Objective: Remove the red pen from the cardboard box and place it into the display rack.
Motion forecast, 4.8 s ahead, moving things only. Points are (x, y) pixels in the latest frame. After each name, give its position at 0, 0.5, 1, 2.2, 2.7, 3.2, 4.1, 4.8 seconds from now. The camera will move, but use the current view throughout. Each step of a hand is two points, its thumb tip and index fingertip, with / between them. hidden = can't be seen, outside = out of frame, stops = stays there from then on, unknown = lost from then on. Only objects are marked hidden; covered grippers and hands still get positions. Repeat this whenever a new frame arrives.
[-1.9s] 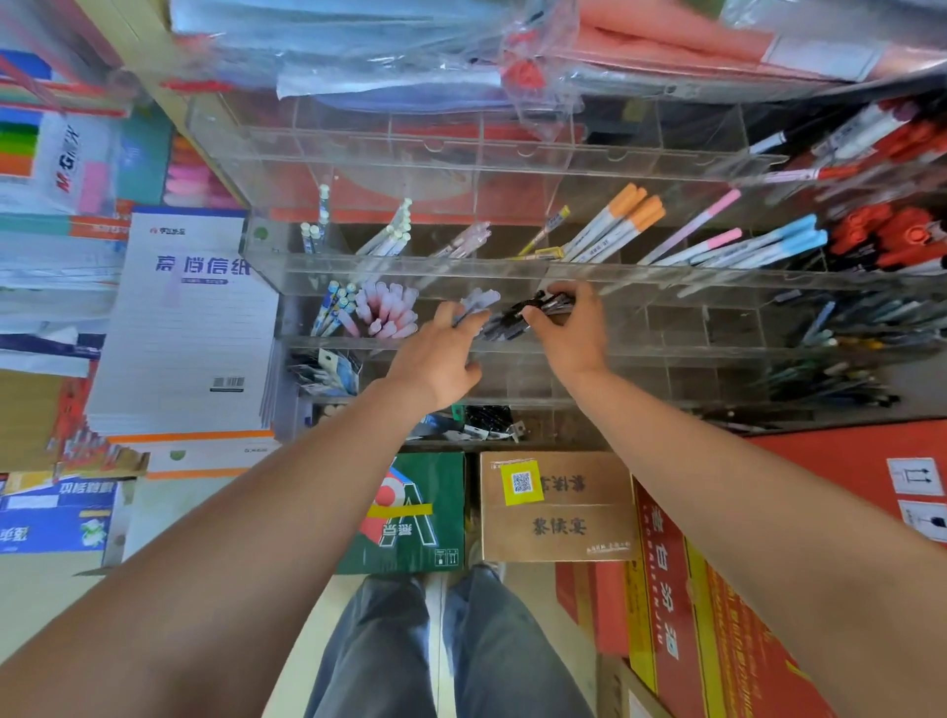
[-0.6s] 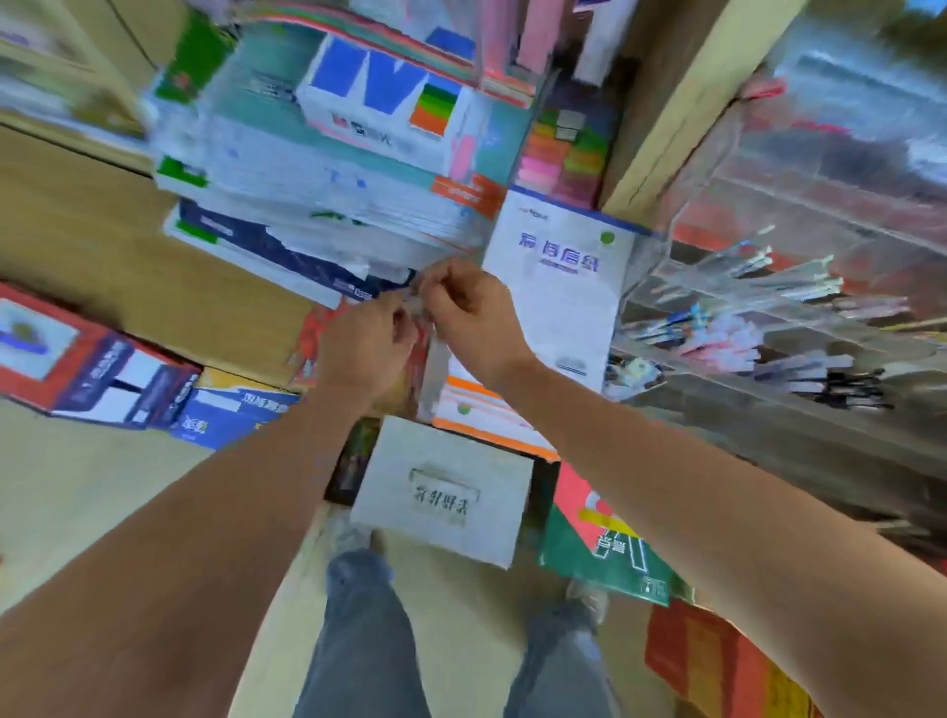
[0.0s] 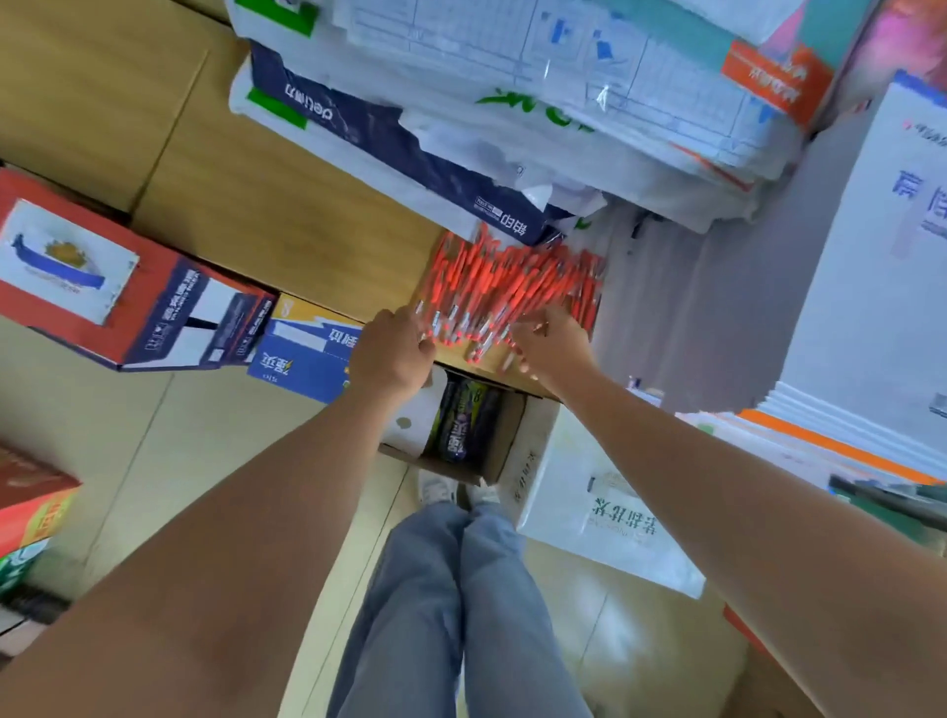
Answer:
bunch of red pens: hidden hidden (529, 293) (502, 292) (506, 290) (529, 285) outside outside
large bunch of red pens: hidden hidden (455, 283) (438, 270) (429, 272) (458, 259) outside outside
left hand: (427, 333)/(416, 322) (439, 309)/(416, 286) (464, 296)/(433, 285) (440, 279)/(427, 289) (431, 284)/(423, 288) (453, 285)/(459, 294) outside outside
right hand: (517, 324)/(520, 322) (487, 296)/(539, 295) (489, 298)/(522, 300) (475, 284)/(495, 307) (489, 290)/(499, 291) (515, 273)/(511, 287) outside outside

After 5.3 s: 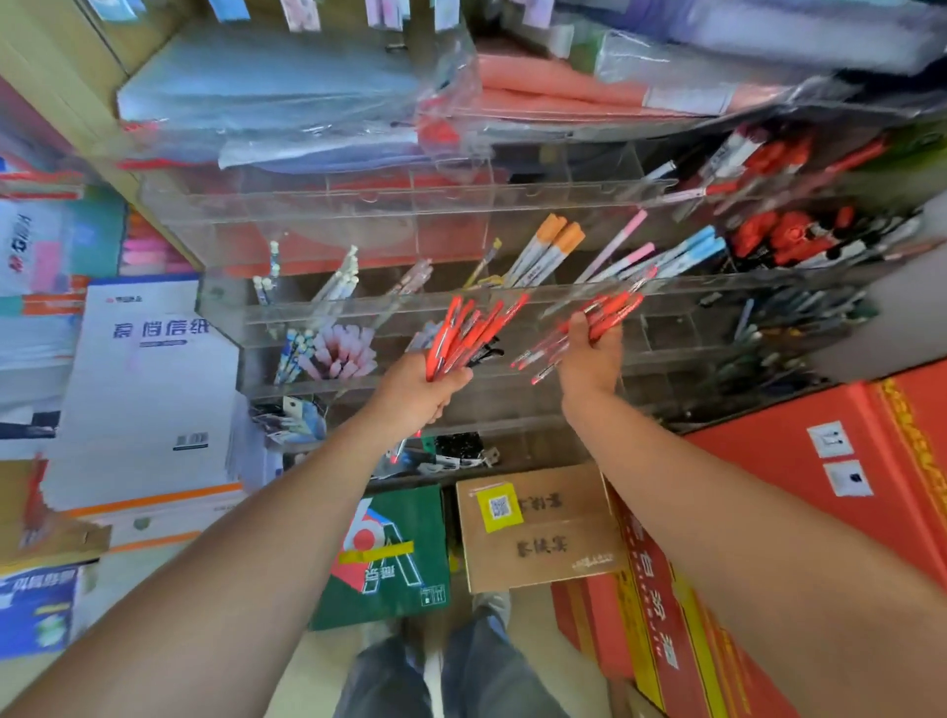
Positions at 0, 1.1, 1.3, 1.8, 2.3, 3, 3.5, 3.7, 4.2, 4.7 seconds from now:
bunch of red pens: (587, 323) (569, 327) (576, 324) (533, 341) (538, 332) stops
large bunch of red pens: (462, 340) (466, 342) (468, 343) (469, 344) (511, 354) (482, 331) (475, 333) (476, 333) (507, 345) (544, 360)
small bunch of red pens: hidden hidden hidden hidden hidden (592, 325) (578, 321) (564, 329) hidden hidden
left hand: (468, 370)/(466, 377) (469, 370)/(463, 379) (470, 370)/(464, 377) (469, 371)/(465, 377) (518, 375)/(512, 391) (485, 336)/(486, 345) (480, 343)/(482, 351) (481, 345)/(483, 352) (510, 361)/(513, 378) (540, 391)/(544, 381)
right hand: (579, 316)/(584, 313) (566, 315)/(557, 319) (561, 318)/(554, 327) (535, 335)/(545, 333) (520, 346)/(519, 360) (604, 302)/(600, 315) (577, 294)/(575, 307) (553, 311)/(555, 326) (551, 313)/(559, 320) (530, 362)/(543, 347)

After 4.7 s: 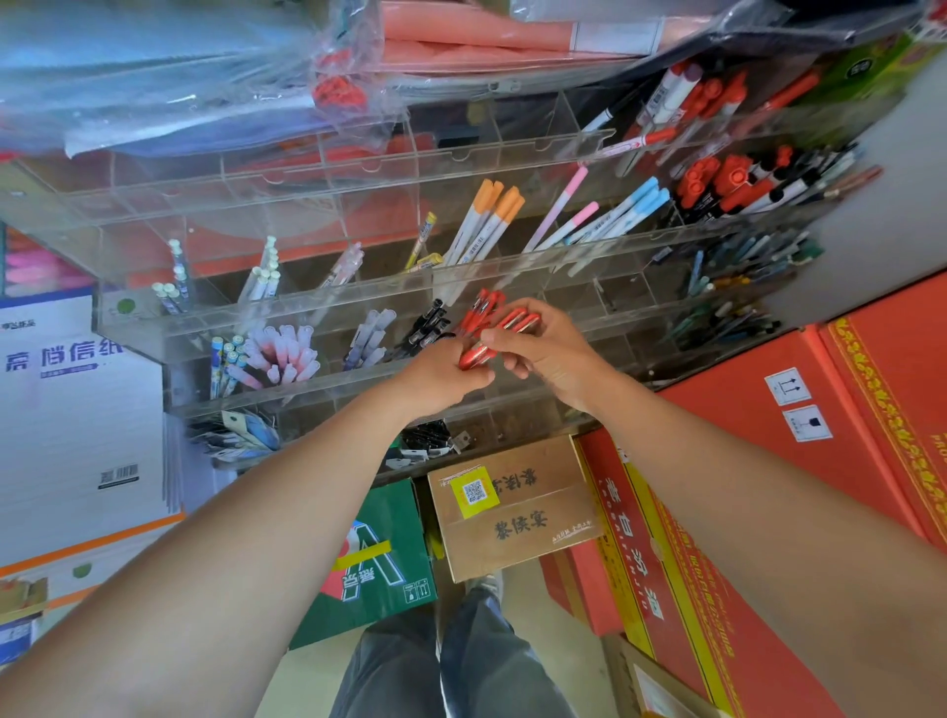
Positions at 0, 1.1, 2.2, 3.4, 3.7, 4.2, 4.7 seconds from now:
large bunch of red pens: (497, 339) (500, 314) hidden hidden hidden hidden hidden
bunch of red pens: hidden hidden hidden hidden outside outside (4, 532)
left hand: (496, 371)/(501, 360) (438, 342)/(442, 312) (392, 336)/(397, 325) outside outside outside outside
right hand: (482, 342)/(494, 325) (499, 307)/(502, 298) (420, 293)/(423, 314) outside outside/(11, 521) outside/(23, 518) outside/(7, 535)

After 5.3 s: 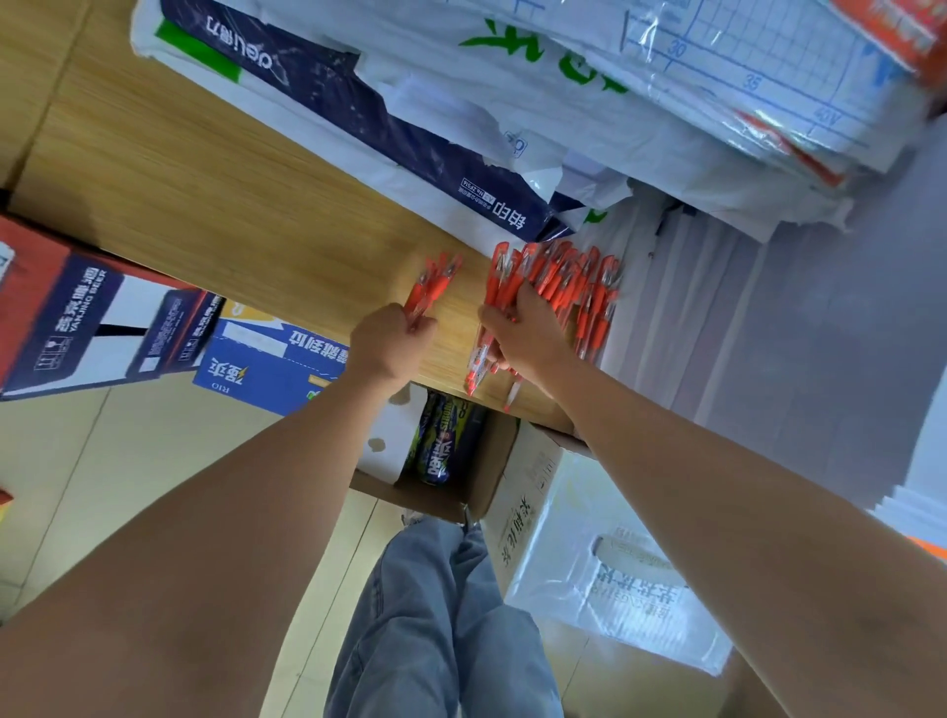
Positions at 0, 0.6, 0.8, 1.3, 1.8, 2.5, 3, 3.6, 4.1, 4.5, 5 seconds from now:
bunch of red pens: (497, 308) (604, 349) (883, 436) outside outside outside outside hidden hidden hidden hidden
small bunch of red pens: (423, 296) (479, 289) (716, 303) outside outside outside outside outside outside outside outside
left hand: (429, 316)/(412, 345) (492, 329)/(488, 352) (699, 360)/(695, 403) outside outside outside outside outside outside outside outside
right hand: (484, 310)/(496, 306) (578, 354)/(573, 352) (862, 424)/(853, 446) outside outside outside outside outside outside outside outside

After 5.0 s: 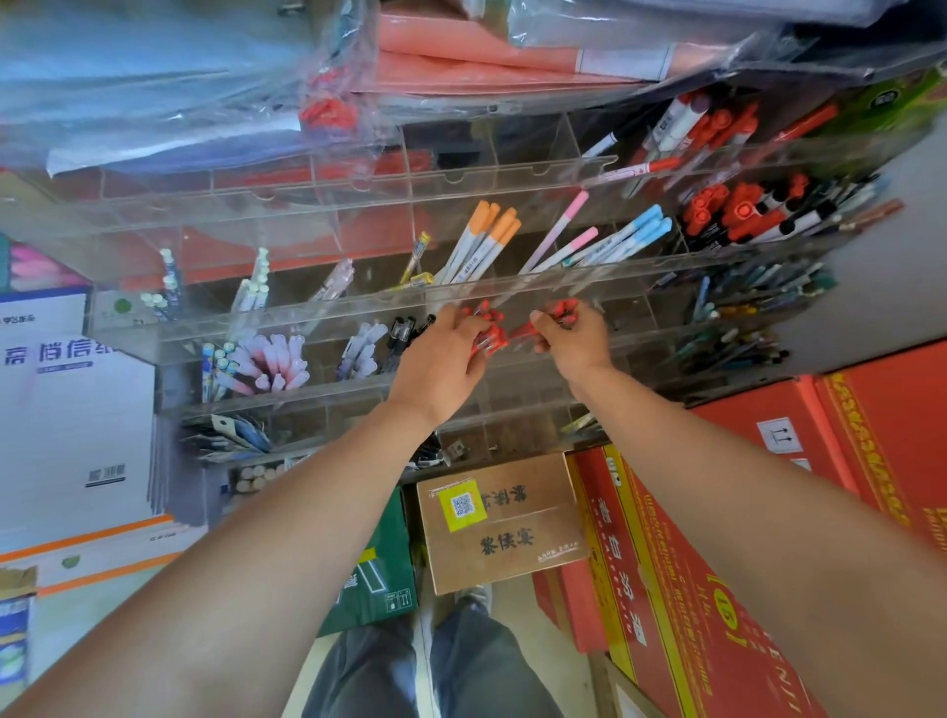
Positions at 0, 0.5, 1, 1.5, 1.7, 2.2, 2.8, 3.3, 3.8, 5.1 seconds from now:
bunch of red pens: hidden hidden hidden hidden hidden (50, 482) (52, 484) (47, 499) (36, 508) outside
small bunch of red pens: hidden hidden hidden hidden hidden hidden (28, 498) (24, 504) (28, 498) outside
left hand: (486, 348)/(491, 320) (469, 345)/(473, 333) (103, 429)/(117, 427) outside outside outside (26, 521)/(18, 509) (27, 517)/(9, 516) (23, 514)/(15, 513) outside
right hand: (536, 316)/(544, 316) (538, 310)/(534, 312) (142, 409)/(146, 423) outside outside (40, 531)/(73, 490) (67, 506)/(97, 475) (52, 514)/(79, 504) (49, 503)/(52, 510) outside

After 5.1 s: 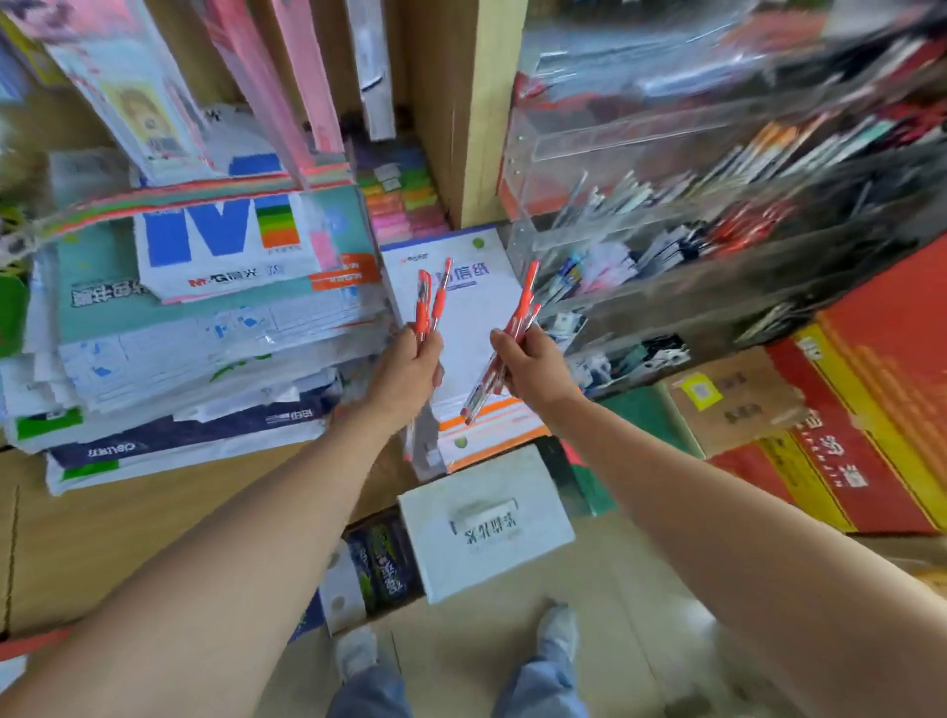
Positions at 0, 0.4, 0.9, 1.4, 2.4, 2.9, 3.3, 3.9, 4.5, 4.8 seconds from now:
bunch of red pens: (506, 343) (714, 317) (809, 248) (859, 191) (782, 216) hidden hidden hidden hidden hidden
small bunch of red pens: (428, 318) (639, 286) (717, 234) (743, 211) (762, 209) (809, 217) (820, 210) (862, 175) (791, 213) (774, 220)
left hand: (436, 332)/(438, 350) (648, 300)/(648, 325) (725, 249)/(718, 270) (748, 220)/(752, 236) (770, 221)/(772, 234) (808, 247)/(811, 250) (820, 245)/(801, 238) (776, 237)/(758, 220) (764, 236)/(751, 224) (763, 237)/(749, 222)
right hand: (493, 334)/(505, 352) (691, 310)/(701, 327) (786, 245)/(783, 252) (825, 190)/(822, 207) (796, 208)/(808, 203) (804, 215)/(805, 218) (820, 205)/(824, 204) (850, 170)/(857, 173) (775, 220)/(780, 203) (792, 218)/(784, 211)

